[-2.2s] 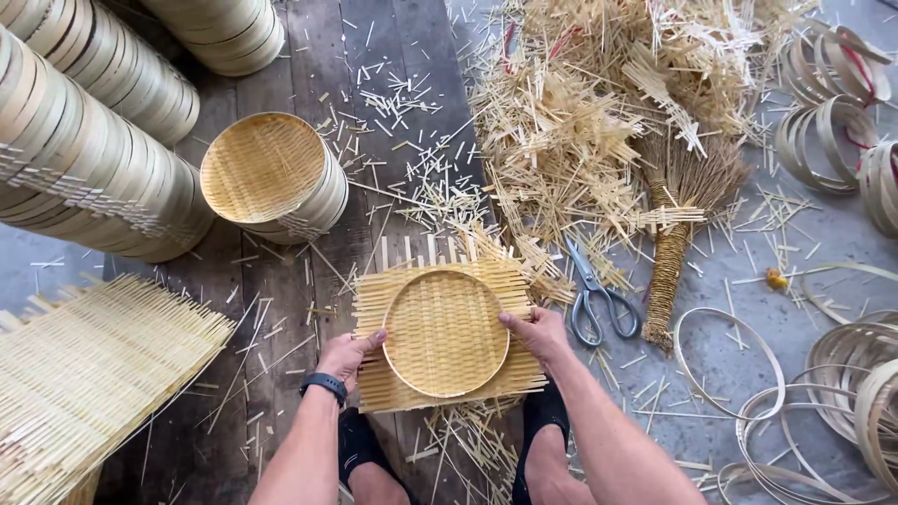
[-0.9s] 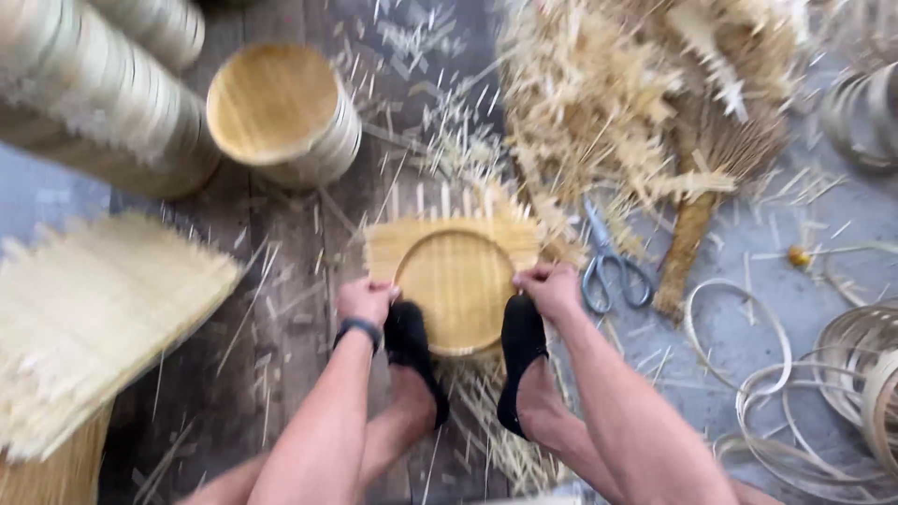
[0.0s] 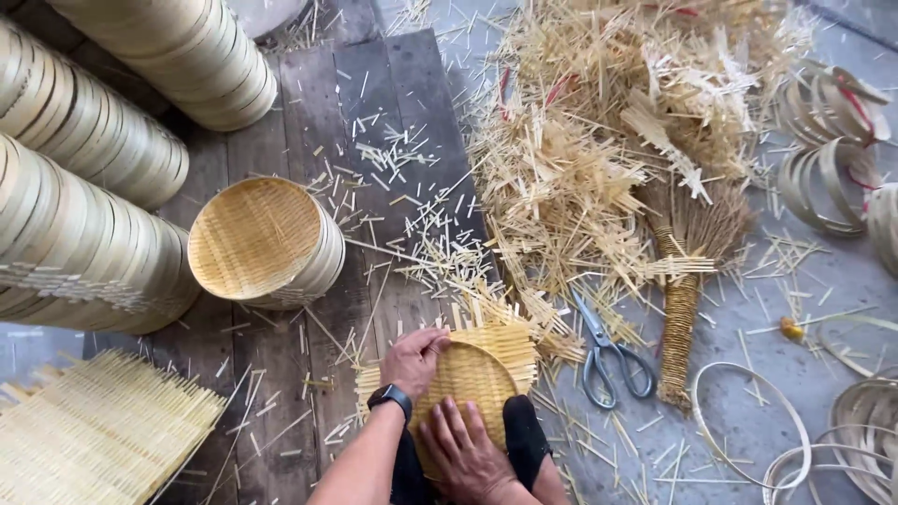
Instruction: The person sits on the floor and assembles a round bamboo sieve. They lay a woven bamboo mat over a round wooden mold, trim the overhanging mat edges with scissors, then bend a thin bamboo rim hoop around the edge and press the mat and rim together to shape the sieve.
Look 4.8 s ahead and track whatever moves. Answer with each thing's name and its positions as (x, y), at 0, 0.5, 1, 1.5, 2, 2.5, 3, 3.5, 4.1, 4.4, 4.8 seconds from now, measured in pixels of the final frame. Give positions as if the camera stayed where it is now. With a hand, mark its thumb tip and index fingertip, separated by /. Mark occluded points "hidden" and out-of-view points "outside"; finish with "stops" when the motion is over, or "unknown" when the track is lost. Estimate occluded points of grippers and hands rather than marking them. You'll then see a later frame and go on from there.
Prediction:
woven bamboo mat (sieve base): (463, 390) (457, 381) (450, 391) (447, 391) (452, 400) (440, 369) (429, 428) (447, 417) (462, 422) (461, 416) (463, 431)
thin bamboo rim hoop: (460, 404) (457, 383) (450, 391) (447, 391) (452, 400) hidden hidden hidden hidden hidden hidden
round wooden mold: hidden hidden hidden hidden hidden (441, 369) (431, 420) (448, 414) (463, 421) (462, 415) (466, 426)
large metal scissors: (608, 351) (608, 351) (608, 351) (608, 351) (608, 351) (608, 351) (606, 374) (593, 393) (529, 396) (541, 381) (542, 383)
left hand: (442, 344)/(444, 333) (445, 338)/(443, 346) (444, 326)/(437, 337) (413, 337)/(408, 363) (452, 361)/(422, 360) (433, 427)/(444, 410) (474, 430)/(412, 379) (473, 456)/(458, 382) (473, 443)/(449, 380) (472, 443)/(452, 375) (464, 451)/(469, 380)
right hand: (432, 471)/(426, 427) (466, 343)/(472, 348) (470, 315)/(480, 336) (470, 323)/(476, 352) (698, 40)/(758, 18) (690, 411)/(687, 339) (602, 406)/(620, 381) (594, 428)/(591, 417) (533, 409)/(559, 386) (552, 393)/(570, 379) (547, 387)/(562, 371)

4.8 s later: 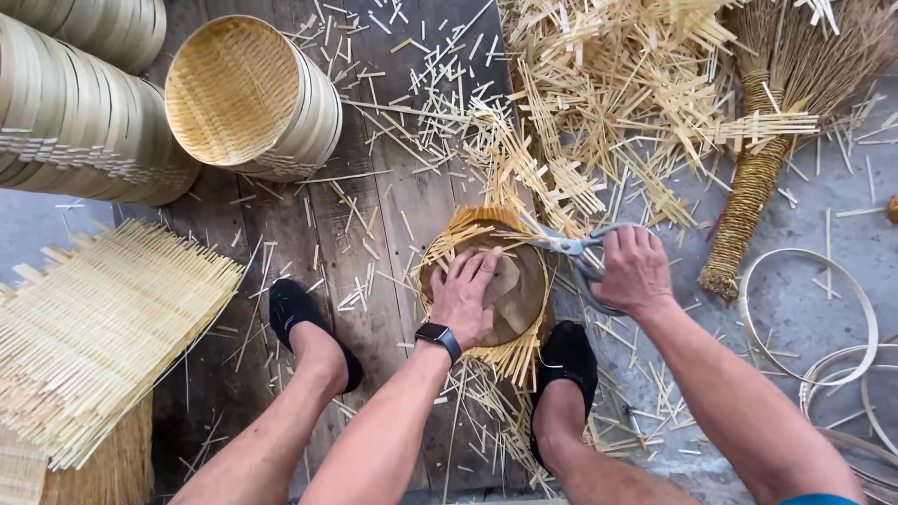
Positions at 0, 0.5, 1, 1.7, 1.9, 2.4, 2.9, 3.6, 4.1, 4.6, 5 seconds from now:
woven bamboo mat (sieve base): (485, 292) (488, 291) (479, 277) (480, 287) (472, 280) (472, 271) (477, 281) (472, 283) (467, 284) (466, 280) (477, 286)
round wooden mold: (488, 288) (491, 284) (488, 274) (487, 289) (479, 282) (475, 277) (478, 283) (472, 283) (467, 284) (466, 280) (477, 286)
large metal scissors: (575, 252) (559, 241) (559, 232) (567, 248) (569, 248) (577, 245) (568, 251) (573, 250) (583, 249) (556, 245) (560, 245)
left hand: (485, 310)/(496, 243) (484, 315)/(514, 259) (523, 291)/(455, 238) (492, 332)/(494, 246) (478, 330)/(499, 253) (477, 303)/(458, 236) (467, 309)/(488, 249) (499, 319)/(502, 285) (510, 308)/(467, 246) (484, 298)/(464, 237) (489, 310)/(490, 246)
right hand: (587, 258)/(608, 243) (576, 250)/(601, 233) (572, 248)/(603, 232) (580, 261)/(602, 242) (601, 255)/(612, 244) (603, 266)/(612, 245) (589, 268)/(601, 248) (591, 263)/(608, 253) (596, 265)/(617, 249) (587, 259)/(595, 253) (574, 263)/(598, 258)

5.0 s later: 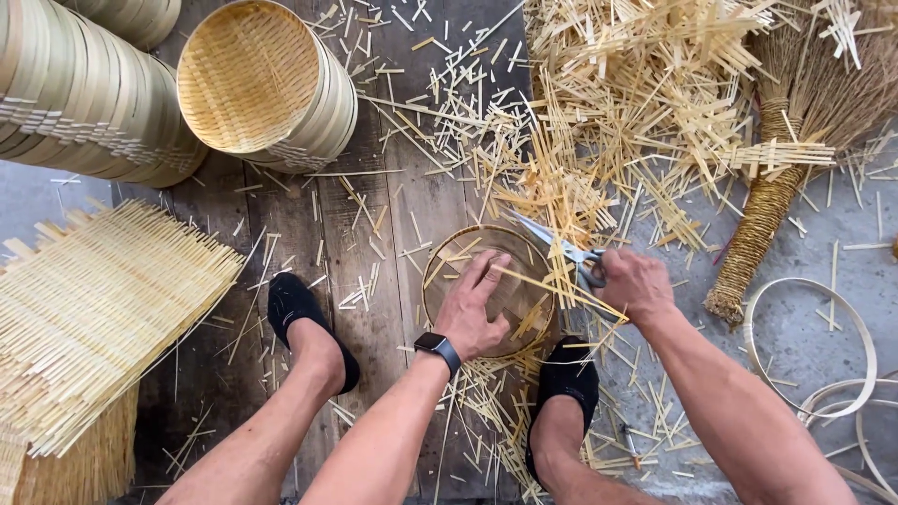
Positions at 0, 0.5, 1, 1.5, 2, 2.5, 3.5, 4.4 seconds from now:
woven bamboo mat (sieve base): (488, 290) (488, 290) (488, 297) (504, 295) (504, 305) (509, 293) (485, 290) (454, 262)
thin bamboo rim hoop: (488, 290) (488, 290) (488, 297) (504, 295) (504, 305) (509, 293) (485, 290) (454, 262)
round wooden mold: (488, 290) (490, 291) (489, 297) (504, 298) (505, 308) (510, 294) (501, 304) (646, 276)
large metal scissors: (578, 257) (727, 373) (710, 131) (635, 214) stops
clump of bamboo trimmings: (564, 199) (564, 199) (762, 35) (721, 78) (721, 78) (721, 78) (721, 78) hidden
left hand: (499, 316)/(506, 251) (503, 318)/(508, 255) (497, 305)/(489, 249) (506, 225)/(498, 225) (493, 237)/(487, 236) (455, 287)/(443, 285) (463, 314)/(452, 282) (512, 322)/(494, 280)
right hand: (587, 275)/(611, 272) (714, 390)/(742, 386) (679, 155)/(698, 172) (558, 269)/(564, 256) (560, 279)/(567, 274) (568, 305)/(566, 309) (489, 360)/(521, 272) (627, 298)/(661, 259)

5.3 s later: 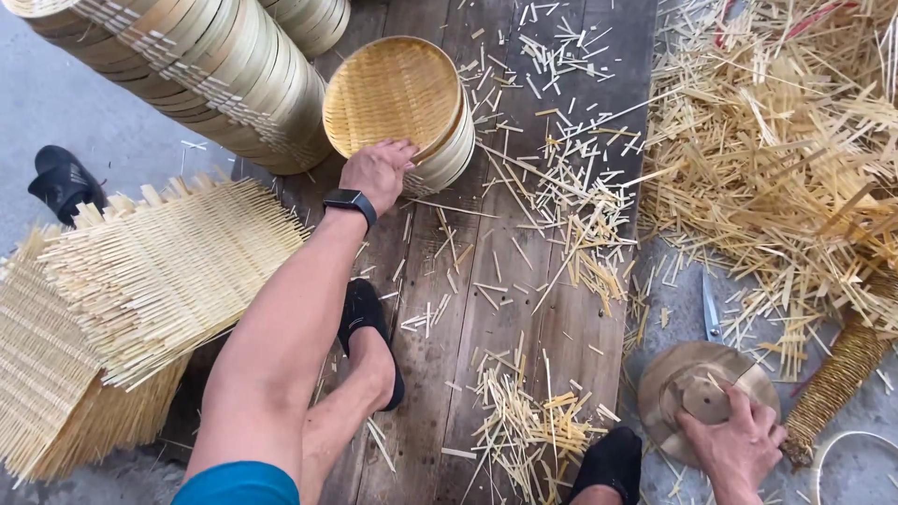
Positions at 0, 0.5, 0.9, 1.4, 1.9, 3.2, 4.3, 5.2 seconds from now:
woven bamboo mat (sieve base): (391, 98) (397, 105) (397, 102) (416, 99) stops
thin bamboo rim hoop: (391, 98) (397, 105) (397, 102) (416, 99) stops
round wooden mold: (706, 401) (709, 402) (718, 391) (555, 338) (545, 333) hidden hidden hidden
square woven bamboo mat: (175, 274) (175, 274) (175, 274) (175, 274) (179, 274) (545, 357) (556, 328) (556, 328)
thin bamboo rim hoop: (856, 474) (856, 474) (856, 474) (856, 474) (856, 474) (856, 474) (825, 442) outside
left hand: (408, 164)/(414, 149) (406, 168)/(412, 154) (399, 181)/(409, 149) (498, 313)/(492, 292) (237, 295)/(231, 291) (480, 336)/(451, 303) (581, 425)/(565, 436) (610, 333)/(610, 398)
right hand: (681, 418)/(725, 388) (680, 418)/(727, 386) (689, 410)/(751, 383) (608, 362)/(593, 360) (606, 376)/(589, 386) (608, 381)/(615, 375) outside/(891, 485) (623, 421)/(623, 396)

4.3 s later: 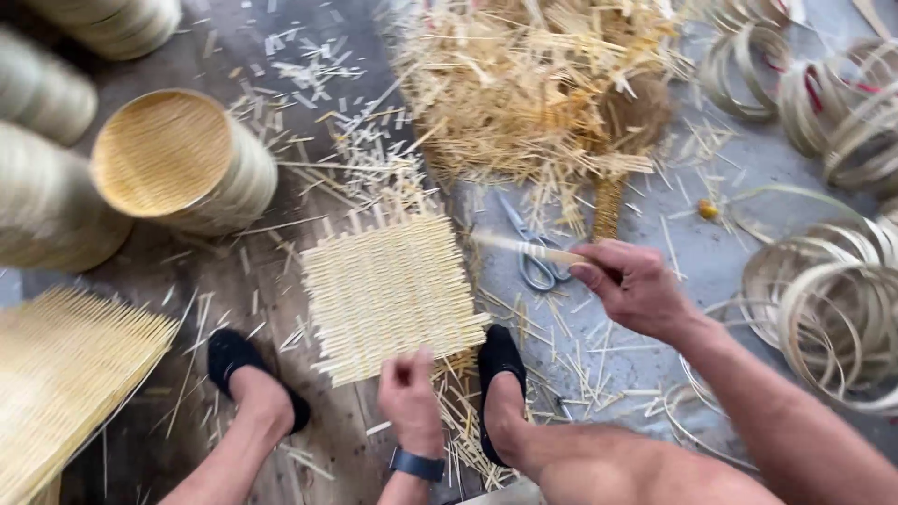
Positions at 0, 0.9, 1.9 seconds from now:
thin bamboo rim hoop: (540, 252) (460, 361) (400, 309)
left hand: (423, 349)/(420, 367) (356, 257)/(390, 304) (316, 285)/(323, 308)
right hand: (576, 269)/(574, 253) (389, 310)/(378, 293) (485, 235)/(501, 272)

